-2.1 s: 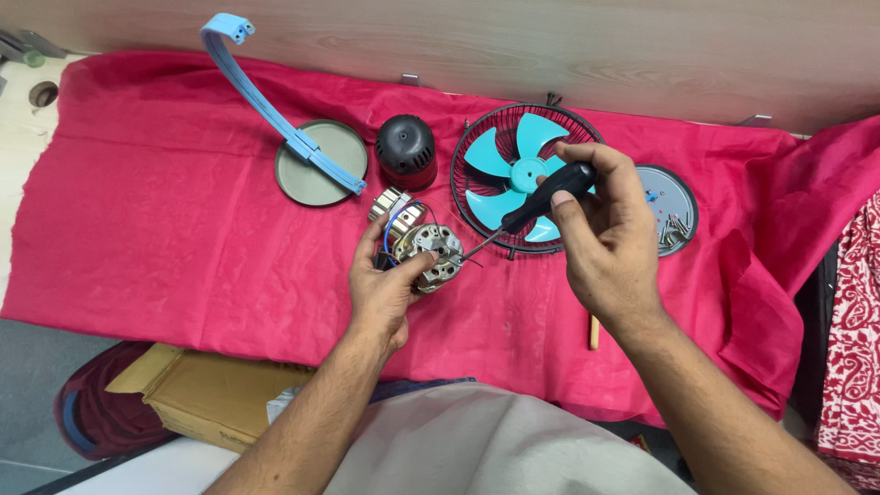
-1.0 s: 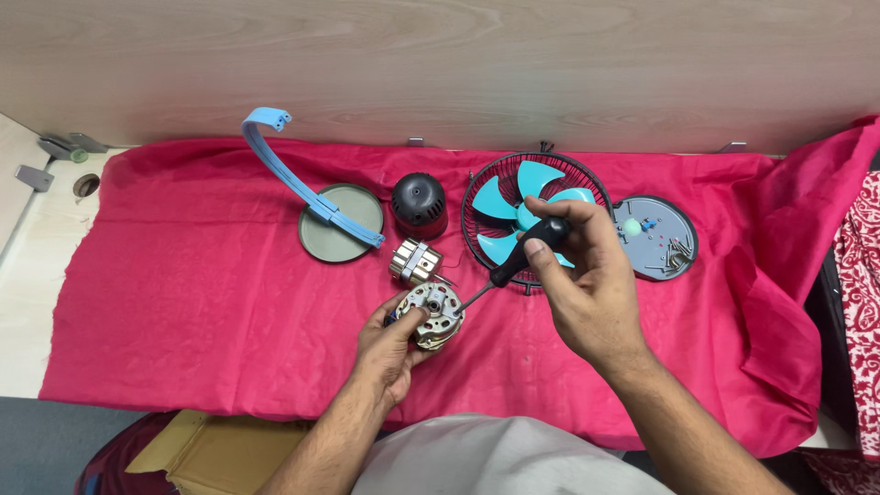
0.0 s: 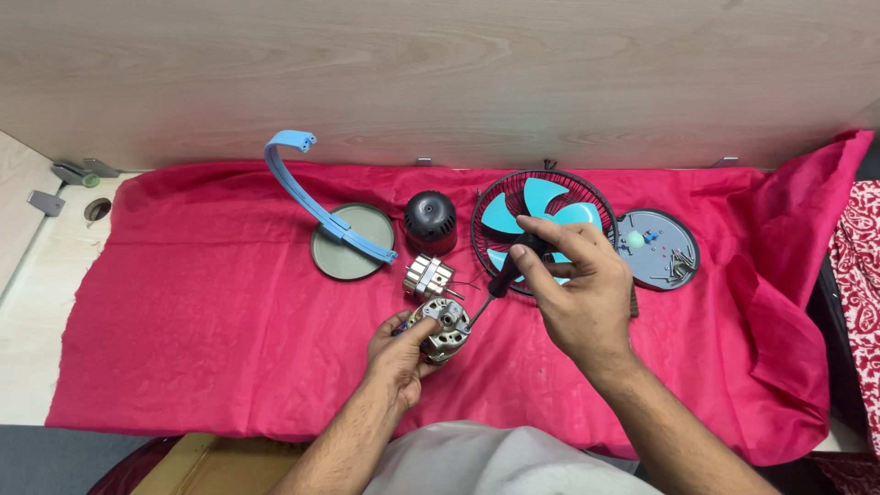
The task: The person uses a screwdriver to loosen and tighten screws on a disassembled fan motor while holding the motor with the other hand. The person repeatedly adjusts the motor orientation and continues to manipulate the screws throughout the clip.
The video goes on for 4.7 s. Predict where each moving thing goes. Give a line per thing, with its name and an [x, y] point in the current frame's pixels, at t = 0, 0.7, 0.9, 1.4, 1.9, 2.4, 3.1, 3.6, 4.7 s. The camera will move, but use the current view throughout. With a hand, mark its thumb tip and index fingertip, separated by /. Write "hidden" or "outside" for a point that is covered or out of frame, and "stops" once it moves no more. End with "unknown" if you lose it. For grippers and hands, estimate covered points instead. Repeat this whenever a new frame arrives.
black-handled screwdriver: [506, 276] [509, 277] [511, 273] [507, 271] [503, 266] [497, 265] [497, 261] [503, 268] [477, 275]
round metal fan motor with wires: [440, 329] [438, 326] [435, 325] [435, 321] [432, 323] [431, 324] [425, 319] [419, 314] [423, 328]
small metal motor bracket: [451, 316] [451, 312] [448, 311] [446, 308] [443, 308] [443, 310] [436, 306] [427, 301] [433, 318]
left hand: [436, 324]/[411, 313] [436, 322]/[408, 309] [434, 321]/[406, 309] [431, 317]/[409, 308] [429, 317]/[408, 308] [428, 320]/[405, 309] [422, 317]/[400, 304] [415, 314]/[395, 304] [417, 324]/[398, 315]
right hand: [518, 251]/[519, 217] [512, 252]/[514, 219] [529, 253]/[529, 214] [521, 248]/[526, 217] [527, 234]/[531, 204] [516, 234]/[518, 202] [517, 246]/[522, 205] [520, 254]/[536, 226] [485, 267]/[486, 227]

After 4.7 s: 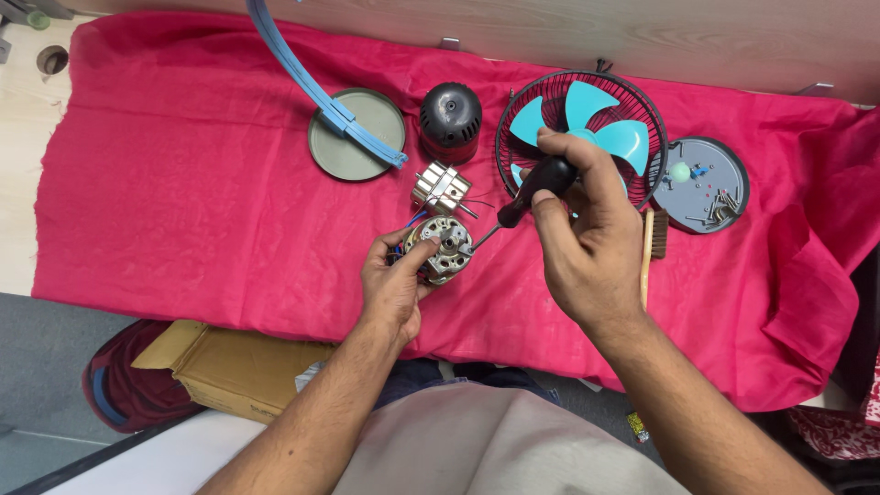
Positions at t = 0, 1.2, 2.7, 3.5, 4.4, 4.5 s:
black-handled screwdriver: [523, 203] [518, 210] [561, 172] [555, 176] [540, 188] [539, 182]
round metal fan motor with wires: [440, 247] [439, 250] [451, 221] [451, 222] [446, 228] [440, 228]
small metal motor bracket: [452, 238] [455, 243] [469, 213] [470, 215] [463, 220] [458, 220]
left hand: [434, 244]/[413, 230] [439, 246]/[412, 231] [447, 215]/[426, 192] [451, 214]/[428, 197] [443, 220]/[420, 205] [439, 218]/[418, 202]
right hand: [534, 194]/[547, 139] [531, 185]/[543, 148] [617, 166]/[661, 112] [611, 172]/[654, 119] [584, 164]/[602, 136] [574, 163]/[605, 120]

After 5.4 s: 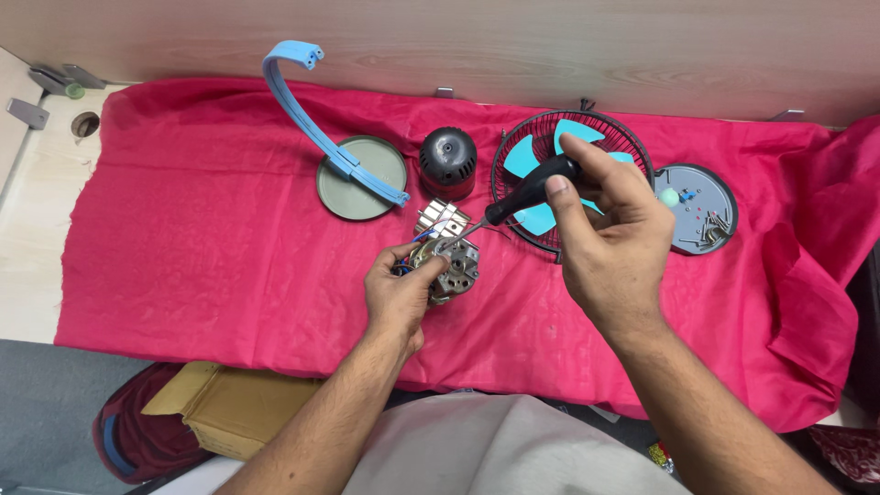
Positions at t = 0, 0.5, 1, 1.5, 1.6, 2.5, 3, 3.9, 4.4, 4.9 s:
black-handled screwdriver: [516, 201] [512, 202] [504, 210] [512, 200] [509, 201] [487, 214] [510, 202] [500, 215] [491, 211] [500, 214]
round metal fan motor with wires: [445, 268] [446, 269] [448, 268] [452, 269] [453, 267] [468, 273] [466, 274] [462, 280] stops
small metal motor bracket: [462, 260] [464, 262] [465, 260] [466, 259] [467, 257] [478, 264] [476, 266] [475, 272] [467, 269] [469, 267]
left hand: [445, 259]/[425, 244] [446, 262]/[426, 247] [446, 261]/[426, 249] [447, 261]/[428, 248] [445, 260]/[428, 247] [459, 264]/[444, 250] [457, 268]/[444, 252] [455, 273]/[442, 260] [449, 269]/[434, 257] [449, 270]/[435, 256]
right hand: [553, 180]/[572, 131] [549, 182]/[558, 142] [536, 184]/[546, 145] [546, 179]/[562, 131] [537, 185]/[555, 141] [487, 186]/[497, 135] [536, 183]/[548, 133] [515, 195]/[527, 153] [509, 188]/[519, 144] [520, 202]/[540, 151]

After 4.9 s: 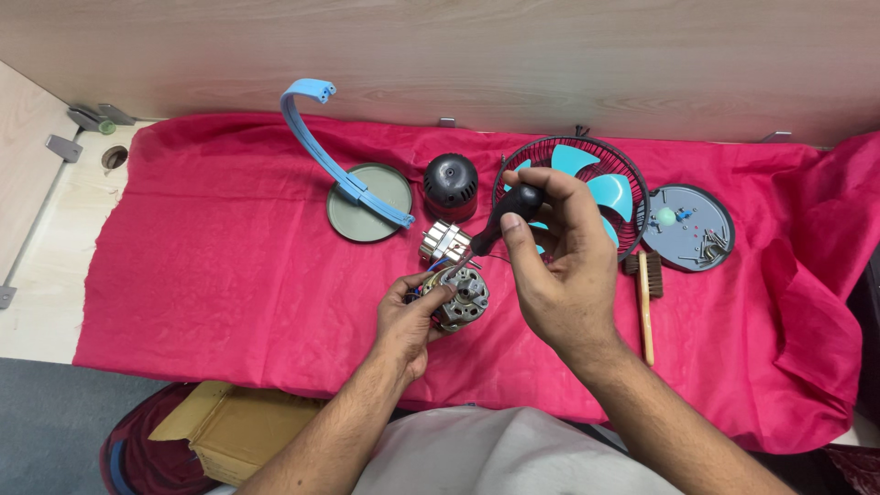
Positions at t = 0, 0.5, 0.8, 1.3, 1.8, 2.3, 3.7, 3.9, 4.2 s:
black-handled screwdriver: [491, 234] [482, 243] [483, 232] [481, 248] [488, 242] [480, 250] [573, 231] [616, 230] [736, 226]
round metal fan motor with wires: [457, 297] [457, 298] [456, 299] [450, 296] [442, 297] [442, 298] [438, 298] [436, 302] [441, 304]
small metal motor bracket: [469, 287] [470, 289] [470, 291] [464, 287] [456, 288] [456, 290] stops
left hand: [450, 290]/[436, 277] [450, 289]/[437, 278] [451, 289]/[436, 279] [445, 286]/[429, 276] [440, 288]/[422, 277] [439, 288]/[421, 278] [433, 290]/[415, 282] stops
right hand: [508, 222]/[525, 177] [489, 224]/[501, 189] [502, 217]/[508, 173] [494, 228]/[505, 188] [514, 235]/[517, 188] [489, 240]/[499, 191] [626, 212]/[654, 187] [673, 218]/[702, 198] [791, 234]/[812, 230]

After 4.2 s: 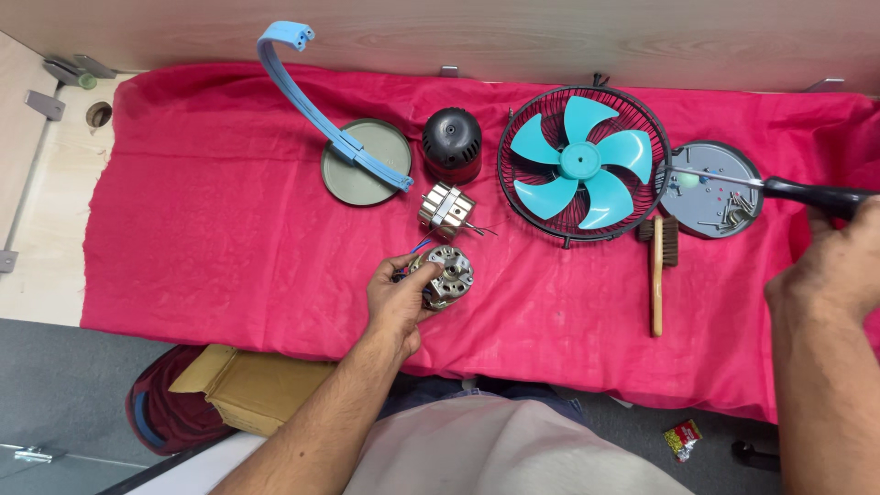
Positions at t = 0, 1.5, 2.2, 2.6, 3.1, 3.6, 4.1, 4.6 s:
black-handled screwdriver: [784, 188] [708, 244] [642, 235] [573, 258] [566, 260] [562, 262] [546, 255] [540, 255]
round metal fan motor with wires: [443, 275] [513, 275] [485, 255] [452, 242] [448, 246] [446, 249] [441, 251] [438, 254]
small metal motor bracket: [455, 265] [528, 268] [497, 242] [463, 230] [461, 238] [460, 241] [457, 245] [455, 250]
left hand: [437, 266]/[420, 256] [512, 264]/[490, 251] [480, 247]/[457, 239] [444, 236]/[422, 230] [446, 244]/[421, 230] [446, 246]/[421, 230] [442, 248]/[415, 234] [438, 251]/[410, 238]
right hand: [852, 199]/outside [702, 258]/[718, 240] [654, 262]/[652, 241] [595, 270]/[584, 256] [590, 268]/[580, 259] [586, 267]/[574, 260] [561, 270]/[546, 249] [544, 252]/[548, 232]

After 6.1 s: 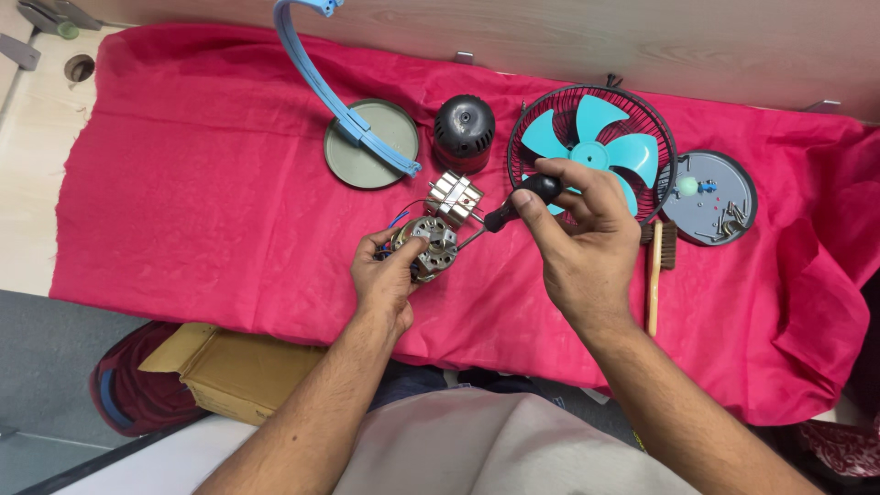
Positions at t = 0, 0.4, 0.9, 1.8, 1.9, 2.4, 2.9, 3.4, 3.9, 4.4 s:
black-handled screwdriver: [505, 213] [544, 186] [650, 188] [761, 238] [759, 234] [751, 224] [582, 284] [622, 306] [695, 286] [494, 262]
round metal fan motor with wires: [425, 246] [422, 245] [424, 252] [443, 248] [446, 246] [450, 243] [451, 240] [453, 248] [457, 252] [461, 243]
small metal motor bracket: [437, 237] [431, 234] [435, 241] [477, 234] [483, 232] [484, 228] [474, 223] [604, 194] [706, 171] [691, 177]
left hand: [424, 241]/[398, 229] [416, 237]/[395, 227] [420, 243]/[395, 235] [442, 238]/[416, 232] [445, 237]/[418, 229] [448, 232]/[422, 225] [446, 230]/[423, 220] [449, 239]/[426, 231] [457, 240]/[431, 233] [455, 233]/[431, 227]
right hand: [523, 199]/[542, 160] [602, 165]/[633, 130] [726, 193]/[742, 175] [804, 254]/[841, 255] [791, 258]/[825, 253] [808, 251]/[825, 251] [589, 193]/[578, 195] [592, 223]/[601, 231] [676, 213]/[681, 211] [447, 285]/[485, 217]

